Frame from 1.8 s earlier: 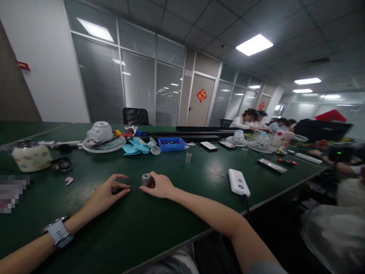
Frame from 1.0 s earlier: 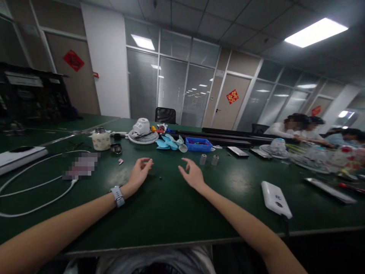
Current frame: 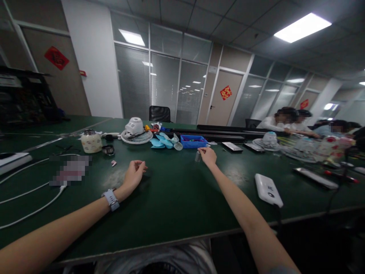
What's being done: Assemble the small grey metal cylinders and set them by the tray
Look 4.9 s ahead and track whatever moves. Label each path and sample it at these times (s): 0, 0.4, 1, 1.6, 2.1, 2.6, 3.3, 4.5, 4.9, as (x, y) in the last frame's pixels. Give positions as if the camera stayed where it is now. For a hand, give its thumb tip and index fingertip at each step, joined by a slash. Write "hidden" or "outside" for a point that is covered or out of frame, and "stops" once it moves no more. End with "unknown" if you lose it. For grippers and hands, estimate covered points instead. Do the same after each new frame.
small grey metal cylinder: (210, 156) (211, 156) (211, 156) (176, 169) (165, 175) (164, 175) (210, 156) stops
left hand: (145, 162)/(142, 163) (146, 162)/(143, 164) (146, 162)/(142, 163) (157, 167)/(151, 157) (166, 167)/(160, 158) (157, 181)/(156, 170) (156, 181)/(157, 169) (148, 171)/(142, 165) (148, 171)/(143, 165)
right hand: (199, 149)/(199, 149) (199, 150)/(200, 150) (207, 156)/(210, 156) (174, 176)/(178, 174) (159, 182)/(168, 181) (160, 184)/(166, 179) (206, 159)/(210, 160) (212, 150)/(211, 150) (211, 150)/(211, 150)

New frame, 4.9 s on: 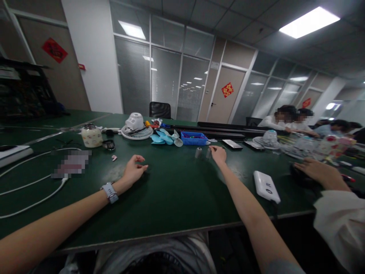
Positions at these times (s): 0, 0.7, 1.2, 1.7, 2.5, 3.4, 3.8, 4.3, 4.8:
small grey metal cylinder: (198, 153) (198, 153) (198, 152) (169, 169) (166, 173) (198, 156) (204, 153) stops
tiny metal insert: hidden hidden hidden hidden hidden hidden (156, 173) (162, 170) (203, 148)
left hand: (149, 166)/(143, 160) (151, 167)/(145, 162) (151, 168)/(146, 162) (163, 169)/(162, 161) (167, 167)/(162, 160) (159, 174)/(157, 165) (152, 159)/(148, 158) stops
right hand: (211, 147)/(211, 147) (209, 147)/(211, 146) (194, 153)/(199, 154) (166, 175)/(170, 170) (161, 181)/(166, 171) (194, 157)/(197, 156) (181, 164)/(181, 154) (165, 170)/(164, 168) (205, 147)/(204, 148)

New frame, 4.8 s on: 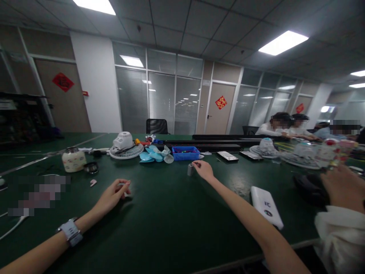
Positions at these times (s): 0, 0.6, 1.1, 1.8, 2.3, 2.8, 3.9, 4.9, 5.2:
small grey metal cylinder: hidden hidden (201, 167) (159, 191) (157, 191) (195, 177) (201, 169) stops
tiny metal insert: hidden hidden hidden hidden hidden hidden (133, 198) (200, 162) hidden
left hand: (131, 182)/(129, 183) (132, 184)/(130, 184) (132, 186)/(128, 181) (158, 186)/(156, 178) (138, 189)/(131, 182) (138, 196)/(137, 184) (128, 179)/(124, 181) (130, 182)/(127, 182) (131, 183)/(128, 182)
right hand: (194, 162)/(193, 163) (192, 163)/(191, 164) (197, 168)/(200, 164) (148, 200)/(158, 191) (148, 201)/(157, 190) (192, 185)/(190, 177) (138, 200)/(131, 199) (202, 162)/(200, 162) (200, 167)/(200, 162)

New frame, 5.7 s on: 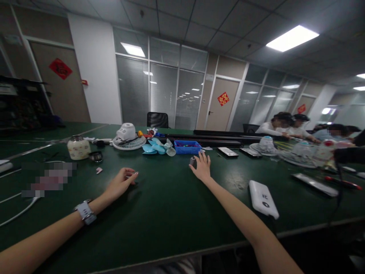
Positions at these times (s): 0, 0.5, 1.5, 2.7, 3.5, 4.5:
small grey metal cylinder: (192, 162) (190, 164) (160, 185) (191, 164) (191, 164) (191, 159)
tiny metal insert: hidden hidden hidden (142, 186) (191, 157) hidden
left hand: (138, 173)/(134, 172) (141, 175)/(139, 172) (150, 178)/(145, 173) (136, 170)/(136, 177) (135, 173)/(138, 178) (138, 175)/(138, 180)
right hand: (190, 164)/(194, 157) (186, 164)/(191, 163) (154, 190)/(162, 181) (144, 187)/(145, 179) (193, 157)/(191, 158) (189, 163)/(192, 155)

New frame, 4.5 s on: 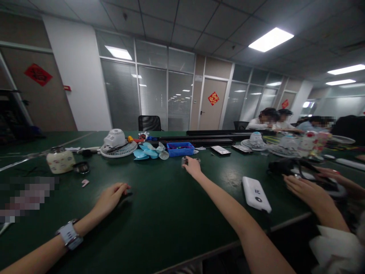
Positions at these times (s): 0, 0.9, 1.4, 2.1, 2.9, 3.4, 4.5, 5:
small grey metal cylinder: hidden (159, 185) (156, 190) (163, 187) (194, 163) stops
left hand: (128, 185)/(130, 190) (146, 187)/(148, 179) (154, 184)/(153, 172) (138, 196)/(136, 183) (136, 194)/(135, 182) (131, 183)/(129, 182) stops
right hand: (183, 166)/(186, 158) (156, 192)/(158, 188) (146, 197)/(153, 189) (158, 194)/(162, 185) (187, 167)/(189, 156) (141, 200)/(135, 196) stops

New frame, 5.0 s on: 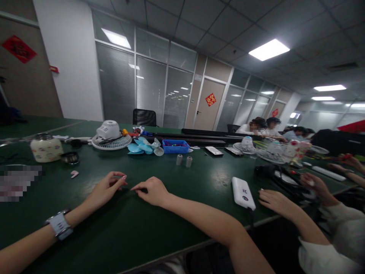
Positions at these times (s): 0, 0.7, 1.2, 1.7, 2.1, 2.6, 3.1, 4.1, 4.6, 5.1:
tiny metal insert: (131, 190) (131, 190) (130, 190) (131, 190) (131, 191) (188, 154) (189, 155) hidden hidden hidden
right hand: (137, 192)/(131, 190) (137, 192)/(131, 189) (137, 192)/(131, 190) (137, 192)/(131, 190) (137, 192)/(131, 191) (188, 155)/(187, 152) (190, 156)/(189, 154) (186, 165)/(188, 157) (181, 162)/(183, 150) (176, 165)/(175, 158)

